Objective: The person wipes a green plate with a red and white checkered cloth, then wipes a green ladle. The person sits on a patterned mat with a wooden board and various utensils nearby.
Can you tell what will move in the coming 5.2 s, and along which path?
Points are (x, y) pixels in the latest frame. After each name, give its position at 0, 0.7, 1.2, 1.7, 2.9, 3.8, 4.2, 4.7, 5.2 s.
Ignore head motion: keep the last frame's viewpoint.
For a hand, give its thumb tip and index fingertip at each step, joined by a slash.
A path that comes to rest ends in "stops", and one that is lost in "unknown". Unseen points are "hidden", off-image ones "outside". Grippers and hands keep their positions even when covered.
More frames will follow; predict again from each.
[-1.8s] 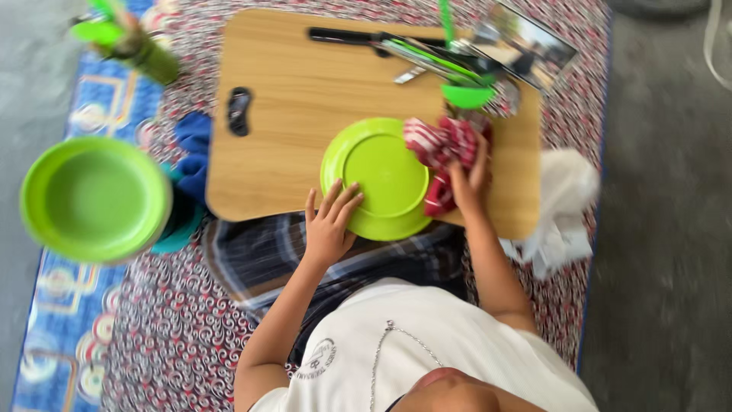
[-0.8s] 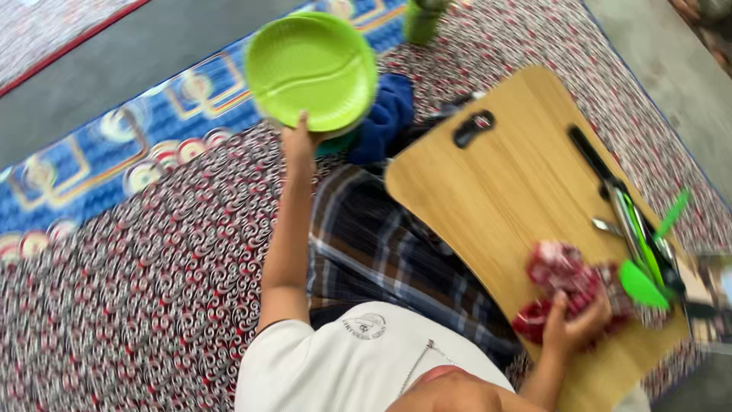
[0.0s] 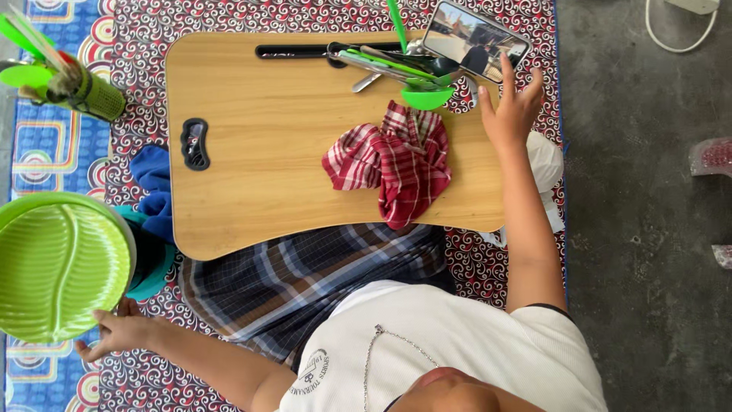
green divided plate: (60, 271) (128, 185) stops
red and white checkered cloth: (391, 162) (391, 162) (425, 171) (322, 162) (420, 142) stops
green plastic ladle: (424, 93) (424, 93) (424, 93) (424, 93) (424, 93) (481, 142) (443, 149) (401, 146) (385, 138)
bunch of metal and green utensils with tongs: (391, 64) (391, 64) (391, 64) (509, 79) (450, 100) (439, 100) (430, 106) (425, 105) (424, 101)
left hand: (83, 313)/(65, 338) (153, 211)/(113, 231) (449, 215)/(457, 183) (315, 195)/(308, 170) (441, 188)/(441, 159) (408, 166)/(399, 160) (379, 161)/(386, 147) (334, 156)/(355, 146) (317, 146)/(337, 131)
right hand: (482, 88)/(506, 57) (539, 93)/(557, 81) (576, 114)/(590, 106) (474, 134)/(491, 117) (553, 98)/(601, 89) (434, 171)/(463, 129) (431, 152)/(454, 129) (434, 147)/(447, 124) (441, 139)/(450, 120)

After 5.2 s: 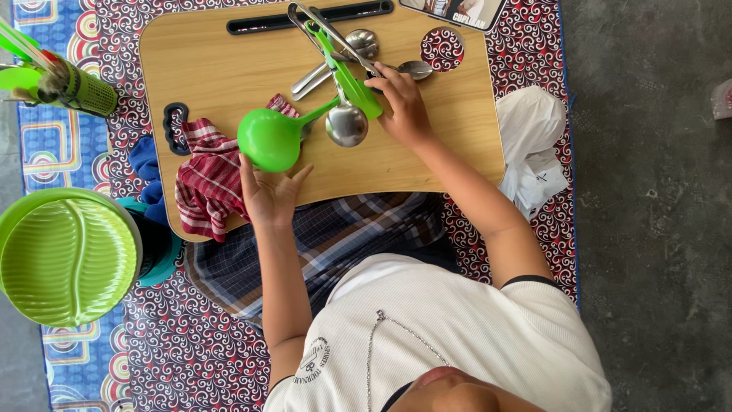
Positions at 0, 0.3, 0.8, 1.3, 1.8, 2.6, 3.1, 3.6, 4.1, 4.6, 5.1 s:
red and white checkered cloth: (215, 177) (215, 177) (215, 177) (215, 177) (215, 177) (215, 177) (215, 177) (215, 177) (215, 177) (215, 177) (226, 151)
green plastic ladle: (277, 137) (253, 142) (181, 213) (176, 263) (313, 199) (384, 149) (384, 147) stops
bunch of metal and green utensils with tongs: (341, 71) (337, 73) (327, 81) (327, 81) (327, 81) (324, 60) (317, 48) (316, 39) (312, 36) (291, 37) (267, 50)
left hand: (240, 159)/(261, 135) (212, 163)/(238, 138) (129, 252)/(139, 216) (124, 296)/(133, 273) (269, 192)/(291, 170) (326, 120)/(321, 72) (302, 105)/(310, 58) (281, 96)/(306, 50) (272, 83)/(303, 46) (252, 67)/(280, 31) (212, 96)/(216, 85)
right hand: (371, 104)/(369, 82) (391, 107)/(371, 93) (439, 38)/(450, 6) (436, 43)/(447, 8) (388, 194)/(390, 189) (444, 160)/(460, 162) (445, 158)/(461, 161) (446, 160)/(462, 161) (447, 159)/(463, 160) (446, 160)/(461, 161) (446, 154)/(461, 157)

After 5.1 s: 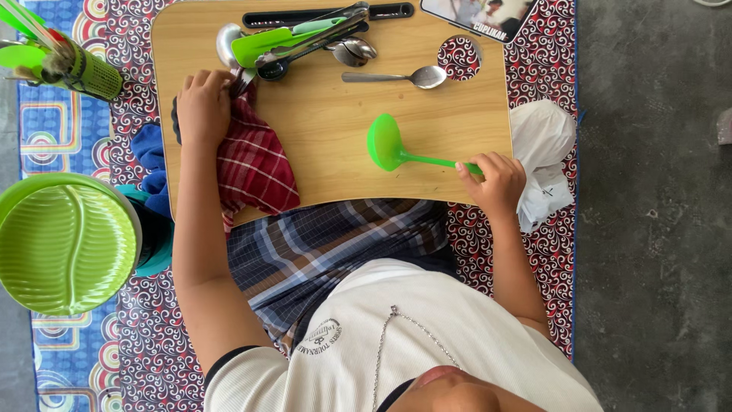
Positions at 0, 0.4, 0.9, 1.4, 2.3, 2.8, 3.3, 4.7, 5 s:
red and white checkered cloth: (249, 158) (251, 165) (243, 167) (299, 178) (315, 188) (312, 200) (306, 208) (271, 188) (272, 191)
green plastic ladle: (397, 149) (400, 149) (400, 147) (412, 133) (431, 104) (364, 138) (318, 107) (280, 117) (287, 122)
left hand: (224, 90)/(230, 79) (243, 104)/(217, 88) (198, 91)/(179, 107) (333, 159)/(334, 130) (300, 151)/(302, 144) (325, 157)/(330, 147) (301, 106)/(281, 88) (271, 124)/(270, 120) (261, 125)/(252, 103)
right hand: (458, 164)/(472, 167) (458, 165)/(474, 169) (459, 164)/(475, 167) (469, 158)/(484, 162) (479, 155)/(491, 150) (427, 161)/(438, 151) (395, 166)/(404, 157) (350, 197)/(358, 191) (356, 194)/(364, 185)

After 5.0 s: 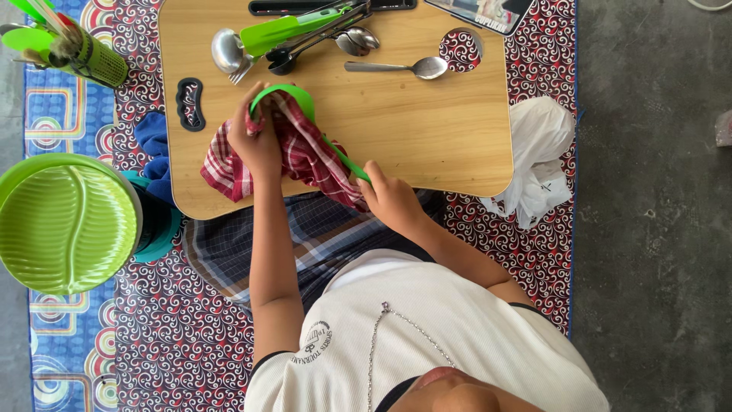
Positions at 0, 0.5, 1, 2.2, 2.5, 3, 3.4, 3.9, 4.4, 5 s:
red and white checkered cloth: (288, 154) (292, 159) (289, 172) (292, 157) (299, 156) (302, 160) (303, 165) (298, 172) (303, 164) (305, 153)
green plastic ladle: (293, 105) (326, 129) (343, 145) (275, 97) (281, 107) (314, 110) (322, 131) (345, 152) (327, 131) (353, 163)
left hand: (267, 107)/(259, 84) (287, 128)/(299, 108) (317, 145)/(326, 139) (318, 108)/(323, 89) (293, 103)/(290, 87) (296, 111)/(276, 71) (296, 143)/(302, 96) (319, 153)/(333, 113) (301, 126)/(284, 108) (283, 115)/(276, 117)
right hand: (359, 181)/(368, 172) (393, 176)/(398, 170) (409, 154)/(397, 146) (355, 161)/(363, 157) (358, 171)/(369, 164) (376, 180)/(390, 173) (392, 185)/(402, 176) (401, 170)/(405, 164) (382, 184)/(391, 178) (380, 184)/(391, 183)

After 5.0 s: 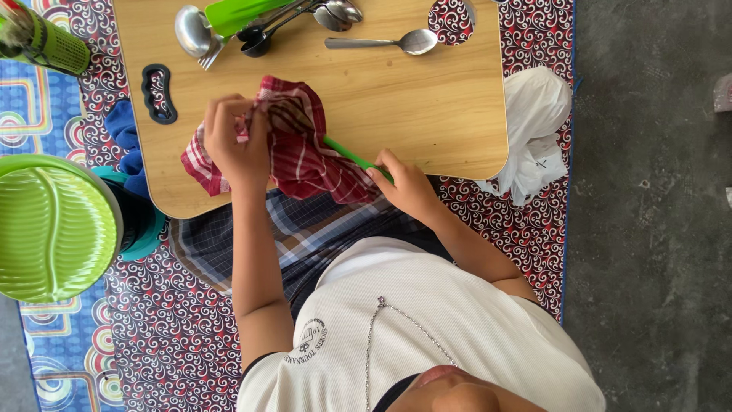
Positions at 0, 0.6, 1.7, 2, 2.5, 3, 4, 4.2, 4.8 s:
red and white checkered cloth: (288, 143) (295, 134) (298, 154) (300, 147) (307, 137) (288, 141) (248, 141) (248, 141) (268, 131)
green plastic ladle: (341, 150) (367, 166) (331, 91) (344, 58) (411, 51) (214, 107) (283, 112) (283, 113) (344, 192)
left hand: (262, 103)/(254, 105) (307, 76)/(296, 64) (236, 149)/(230, 139) (248, 188)/(249, 177) (230, 219)/(235, 209) (332, 141)/(339, 127) (241, 90)/(247, 77) (249, 106)/(247, 90) (270, 126)/(263, 118)
right hand: (369, 171)/(381, 169) (378, 170)/(380, 175) (384, 162)/(385, 170) (372, 152)/(374, 158) (392, 68)/(393, 75) (332, 177)/(332, 174) (352, 192)/(340, 180) (349, 193)/(338, 179) (334, 122)/(335, 117)

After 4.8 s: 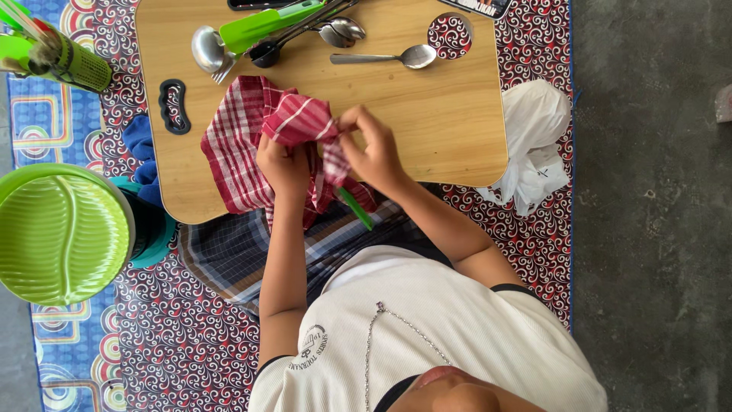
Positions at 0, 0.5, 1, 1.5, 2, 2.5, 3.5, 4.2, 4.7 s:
red and white checkered cloth: (274, 143) (270, 139) (279, 145) (272, 143) (282, 145) (282, 159) (300, 170) (311, 185) (338, 177)
green plastic ladle: (349, 201) (351, 207) (348, 210) (336, 191) (329, 181) (379, 214) (367, 225) (396, 202) (418, 186)
left hand: (277, 138)/(270, 131) (300, 131)/(294, 115) (301, 136)/(300, 115) (266, 127)/(257, 117) (281, 131)/(278, 115) (368, 169)/(375, 153) (264, 198)/(257, 133) (269, 182)/(274, 146) (272, 156)/(297, 142)
right hand: (338, 133)/(338, 128) (324, 171)/(341, 112) (343, 107)/(342, 112) (327, 174)/(318, 162) (327, 182)/(314, 176) (333, 177)/(327, 155) (326, 205)/(326, 217) (333, 176)/(335, 157) (323, 176)/(311, 133)

